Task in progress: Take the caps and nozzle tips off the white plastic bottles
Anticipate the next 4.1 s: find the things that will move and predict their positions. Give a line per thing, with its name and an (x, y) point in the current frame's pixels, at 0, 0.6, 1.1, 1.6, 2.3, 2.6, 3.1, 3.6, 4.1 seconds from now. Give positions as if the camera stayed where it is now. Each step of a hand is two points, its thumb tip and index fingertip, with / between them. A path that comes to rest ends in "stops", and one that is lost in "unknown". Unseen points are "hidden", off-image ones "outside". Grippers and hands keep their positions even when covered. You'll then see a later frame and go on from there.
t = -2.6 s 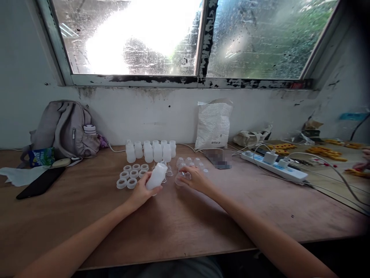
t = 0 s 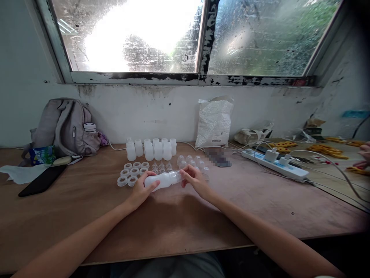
white plastic bottle: (158, 181) (162, 188) (164, 196) (163, 204) (157, 185) (153, 159) (138, 145) hidden hidden
clear dome cap: (177, 177) (187, 186) (187, 195) (189, 205) (178, 180) (170, 152) (139, 136) hidden hidden
left hand: (158, 181)/(157, 177) (162, 192)/(160, 183) (164, 199)/(163, 189) (164, 208)/(162, 195) (157, 192)/(157, 180) (146, 170)/(143, 158) (130, 161)/(124, 156) (134, 157)/(129, 151) (134, 158)/(128, 151)
right hand: (182, 171)/(183, 175) (183, 172)/(183, 182) (180, 178)/(180, 187) (178, 189)/(182, 195) (179, 175)/(174, 176) (169, 150)/(168, 147) (136, 139)/(138, 134) (136, 143)/(138, 138) (136, 138)/(141, 135)

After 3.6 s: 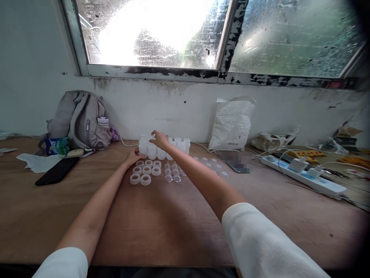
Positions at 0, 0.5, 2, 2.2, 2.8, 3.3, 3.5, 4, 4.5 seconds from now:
white screw collar ring: (146, 179) (146, 179) (165, 185) (166, 188) (166, 197) (166, 190) (168, 183) (167, 188) (168, 190)
clear nozzle tip: (177, 178) (177, 178) (168, 197) (168, 199) (170, 196) (170, 191) (171, 184) (170, 188) (172, 191)
left hand: (146, 155)/(141, 148) (146, 155)/(140, 148) (168, 190)/(169, 180) (169, 194)/(171, 182) (170, 209)/(173, 193) (170, 200)/(172, 189) (169, 189)/(169, 180) (170, 198)/(170, 182) (171, 196)/(169, 189)
right hand: (150, 140)/(152, 135) (151, 135)/(155, 133) (178, 204)/(166, 203) (180, 202)/(169, 204) (173, 199)/(170, 193) (172, 186)/(173, 189) (173, 186)/(174, 187) (171, 188)/(170, 192) (175, 191)/(182, 199)

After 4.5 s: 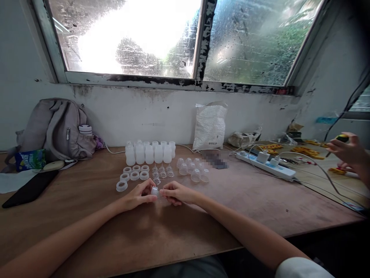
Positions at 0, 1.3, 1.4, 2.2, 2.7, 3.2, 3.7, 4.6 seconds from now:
left hand: (157, 197)/(156, 191) (157, 200)/(160, 192) (157, 197)/(158, 194) (156, 197)/(157, 189) (153, 201)/(156, 193) (157, 195)/(157, 191) (157, 197)/(156, 196) (150, 196)/(151, 192)
right hand: (161, 192)/(168, 198) (162, 183)/(166, 192) (162, 182)/(164, 190) (161, 196)/(157, 189) (161, 201)/(157, 193) (160, 197)/(160, 195) (161, 199)/(160, 197) (160, 202)/(154, 193)

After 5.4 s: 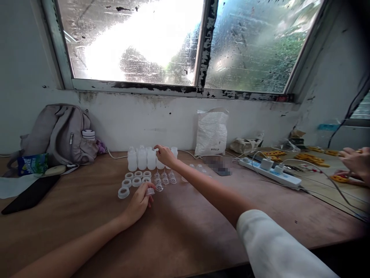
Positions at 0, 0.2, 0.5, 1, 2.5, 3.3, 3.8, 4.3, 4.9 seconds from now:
white plastic bottle: (151, 160) (151, 159) (151, 160) (169, 177) (166, 197) (174, 198) (177, 201) (178, 201) (176, 197)
white screw collar ring: (150, 191) (150, 188) (149, 186) (138, 164) (166, 182) (173, 183) (177, 184) (178, 185) (165, 200)
clear nozzle tip: (150, 189) (150, 187) (149, 185) (139, 160) (166, 178) (173, 179) (177, 181) (178, 180) (164, 202)
left hand: (148, 195)/(156, 189) (153, 192)/(156, 185) (148, 185)/(154, 182) (140, 167)/(126, 150) (170, 186)/(168, 172) (176, 192)/(175, 182) (178, 213)/(182, 190) (180, 213)/(182, 191) (180, 208)/(181, 189)
right hand: (159, 152)/(155, 149) (153, 154)/(152, 151) (153, 156)/(152, 154) (176, 171)/(173, 169) (164, 204)/(163, 190) (174, 186)/(169, 174) (172, 190)/(173, 180) (176, 193)/(172, 172) (179, 195)/(172, 173)

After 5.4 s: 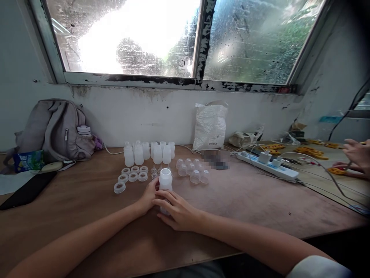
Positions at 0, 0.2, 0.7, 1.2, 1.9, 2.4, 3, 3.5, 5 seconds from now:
white plastic bottle: (166, 183) (162, 182) (162, 182) (170, 194) (169, 194) (161, 198) (156, 196) (158, 197) (157, 202)
white screw collar ring: (164, 201) (166, 204) (170, 191) (168, 180) (170, 180) (171, 181) (170, 181) (172, 182) (174, 190)
clear nozzle tip: (163, 194) (165, 193) (171, 190) (167, 176) (170, 174) (174, 176) (174, 176) (176, 177) (179, 187)
left hand: (169, 190)/(168, 181) (167, 191)/(164, 179) (167, 190)/(165, 178) (174, 202)/(175, 192) (173, 204)/(176, 194) (165, 197)/(173, 197) (160, 189)/(169, 200) (163, 191)/(170, 200) (163, 198)/(170, 208)
right hand: (161, 216)/(153, 203) (166, 215)/(160, 203) (173, 201)/(171, 187) (169, 186)/(166, 173) (176, 183)/(166, 175) (179, 182)/(169, 173) (176, 185)/(170, 174) (173, 184)/(169, 179) (176, 195)/(172, 188)

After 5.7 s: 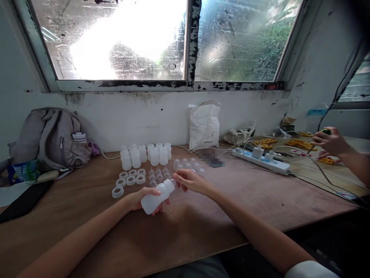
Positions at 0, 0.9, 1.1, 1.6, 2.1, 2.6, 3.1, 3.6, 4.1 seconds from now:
white plastic bottle: (155, 199) (158, 206) (167, 207) (166, 180) (163, 182) (157, 192) (156, 192) (154, 186) (143, 187)
white screw collar ring: (169, 185) (172, 190) (174, 184) (165, 164) (165, 172) (156, 182) (155, 181) (166, 175) (159, 189)
clear nozzle tip: (174, 182) (174, 185) (176, 178) (165, 160) (166, 168) (156, 178) (155, 175) (170, 170) (166, 191)
clear dome cap: hidden (194, 174) (194, 174) (190, 177) (188, 179) (187, 181) (152, 167) (171, 170) (167, 191)
left hand: (159, 192)/(167, 204) (163, 198)/(172, 209) (170, 204)/(182, 206) (174, 180)/(171, 175) (172, 188)/(166, 175) (164, 200)/(160, 185) (162, 203)/(159, 188) (156, 195)/(151, 180) (141, 180)/(139, 179)
right hand: (174, 177)/(174, 184) (171, 188)/(167, 186) (177, 184)/(163, 175) (159, 168)/(159, 167) (164, 178)/(157, 170) (186, 180)/(186, 175) (153, 168)/(152, 160) (172, 168)/(170, 166) (167, 168)/(161, 183)

